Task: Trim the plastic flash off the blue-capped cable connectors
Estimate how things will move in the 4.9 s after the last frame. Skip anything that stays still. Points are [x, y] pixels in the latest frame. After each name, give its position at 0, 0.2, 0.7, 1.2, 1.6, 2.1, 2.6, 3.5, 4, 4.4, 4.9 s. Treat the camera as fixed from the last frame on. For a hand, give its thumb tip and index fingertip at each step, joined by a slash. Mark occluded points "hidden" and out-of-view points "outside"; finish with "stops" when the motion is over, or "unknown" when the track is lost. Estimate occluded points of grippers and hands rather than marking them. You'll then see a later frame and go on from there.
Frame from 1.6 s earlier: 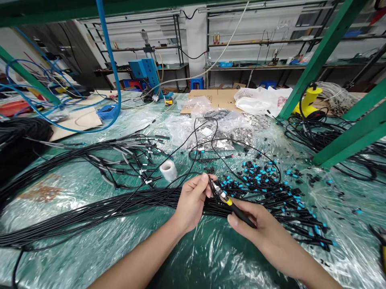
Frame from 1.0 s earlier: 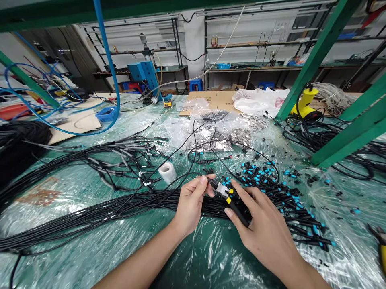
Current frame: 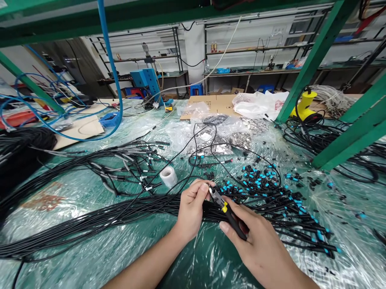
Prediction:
black and yellow side cutters: [227, 210] [227, 211] [231, 207] [233, 203] [233, 205] [233, 202] [234, 203] [235, 200] [240, 196] stops
left hand: [207, 185]/[215, 187] [208, 184]/[215, 187] [213, 188]/[217, 178] [215, 192]/[220, 183] [218, 196]/[218, 180] [220, 196]/[218, 178] [219, 198]/[218, 179] [217, 193]/[217, 176] [217, 191]/[218, 184] stops
right hand: [225, 222]/[221, 199] [224, 223]/[216, 202] [227, 218]/[224, 194] [232, 213]/[234, 184] [233, 215]/[231, 189] [233, 212]/[233, 186] [232, 212]/[232, 186] [234, 210]/[235, 183] [241, 205]/[242, 179] [240, 204]/[242, 178] [236, 205]/[239, 179]

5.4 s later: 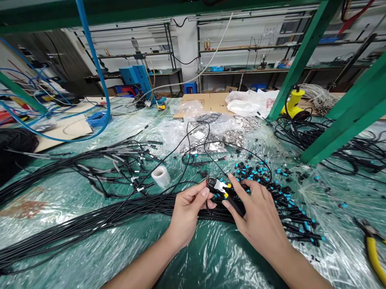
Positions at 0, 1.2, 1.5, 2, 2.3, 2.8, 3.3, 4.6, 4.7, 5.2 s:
black and yellow side cutters: [229, 193] [228, 195] [228, 195] [228, 203] [226, 200] [226, 199] [225, 198] [228, 198] [230, 197] [227, 196]
right hand: [228, 203]/[230, 176] [224, 206]/[229, 178] [226, 205]/[229, 178] [228, 209]/[215, 207] [224, 209]/[221, 187] [224, 208]/[224, 183] [223, 205]/[221, 183] [225, 205]/[224, 183] [226, 204]/[224, 183] [223, 204]/[228, 177]

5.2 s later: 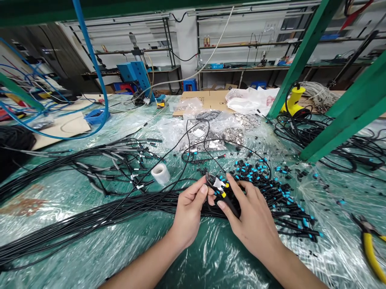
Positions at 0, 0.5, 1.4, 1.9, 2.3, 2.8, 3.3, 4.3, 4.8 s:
black and yellow side cutters: [226, 193] [228, 196] [226, 200] [226, 201] [221, 207] [222, 207] [224, 201] stops
black cable with connector: [207, 180] [209, 181] [205, 183] [205, 184] [202, 185] [201, 185] [203, 184] stops
left hand: [208, 187]/[211, 177] [207, 188]/[213, 178] [202, 181]/[206, 179] [202, 182]/[205, 180] [200, 180]/[204, 184] [199, 180]/[204, 183] [200, 183]/[205, 180] [205, 186]/[204, 186] [203, 183]/[203, 180]
right hand: [223, 201]/[228, 175] [225, 203]/[222, 182] [224, 208]/[223, 182] [225, 208]/[222, 184] [217, 219]/[211, 197] [219, 217]/[210, 198] [221, 213]/[220, 185] [222, 211]/[221, 183] [222, 208]/[220, 186]

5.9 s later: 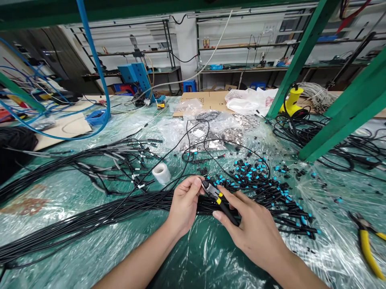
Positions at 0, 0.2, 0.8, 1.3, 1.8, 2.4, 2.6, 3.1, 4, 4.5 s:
left hand: [201, 179]/[204, 183] [201, 179]/[206, 183] [200, 179]/[205, 183] [201, 180]/[205, 187] [201, 180]/[207, 179] [204, 185]/[207, 180] [207, 186]/[208, 179] [206, 186]/[209, 179] [205, 186]/[208, 174] [204, 187]/[208, 176]
right hand: [219, 211]/[217, 186] [219, 214]/[212, 195] [221, 209]/[220, 184] [220, 211]/[217, 187] [218, 210]/[215, 188] [220, 208]/[219, 184] stops

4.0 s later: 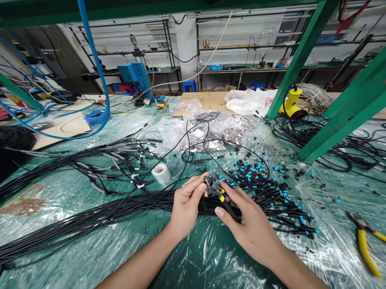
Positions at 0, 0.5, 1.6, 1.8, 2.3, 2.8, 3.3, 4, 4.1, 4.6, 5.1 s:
black and yellow side cutters: [224, 197] [223, 198] [223, 197] [223, 196] [223, 196] [232, 189] [242, 186] [228, 191] [226, 191] [227, 191] [229, 196]
black cable with connector: [205, 179] [205, 181] [205, 177] [203, 177] [205, 178] [207, 180] [227, 197] [208, 182] [206, 182] [207, 182] [208, 180]
left hand: [205, 186]/[208, 174] [204, 187]/[208, 176] [203, 184]/[204, 175] [203, 182]/[203, 174] [204, 183]/[205, 176] [209, 185]/[211, 183] [226, 204]/[223, 207] [207, 183]/[208, 185] [207, 183]/[207, 184] stops
right hand: [220, 207]/[219, 182] [218, 209]/[217, 183] [219, 206]/[216, 184] [219, 206]/[220, 180] [219, 205]/[222, 179] [227, 197]/[228, 174] [232, 193]/[228, 184] [229, 198]/[227, 176] [228, 199]/[225, 177] [228, 198]/[225, 174] [226, 205]/[218, 190]

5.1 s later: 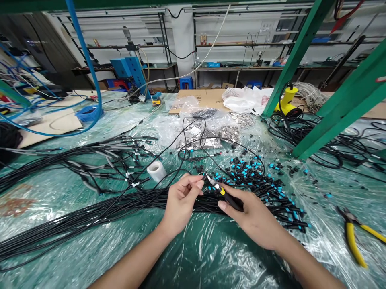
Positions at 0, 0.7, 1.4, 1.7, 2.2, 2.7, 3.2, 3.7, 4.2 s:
right hand: [221, 202]/[214, 187] [223, 196]/[223, 172] [228, 195]/[209, 195] [219, 202]/[216, 180] [225, 197]/[222, 173] [225, 203]/[211, 197] [218, 204]/[215, 181] [218, 207]/[210, 189] [219, 204]/[208, 192]

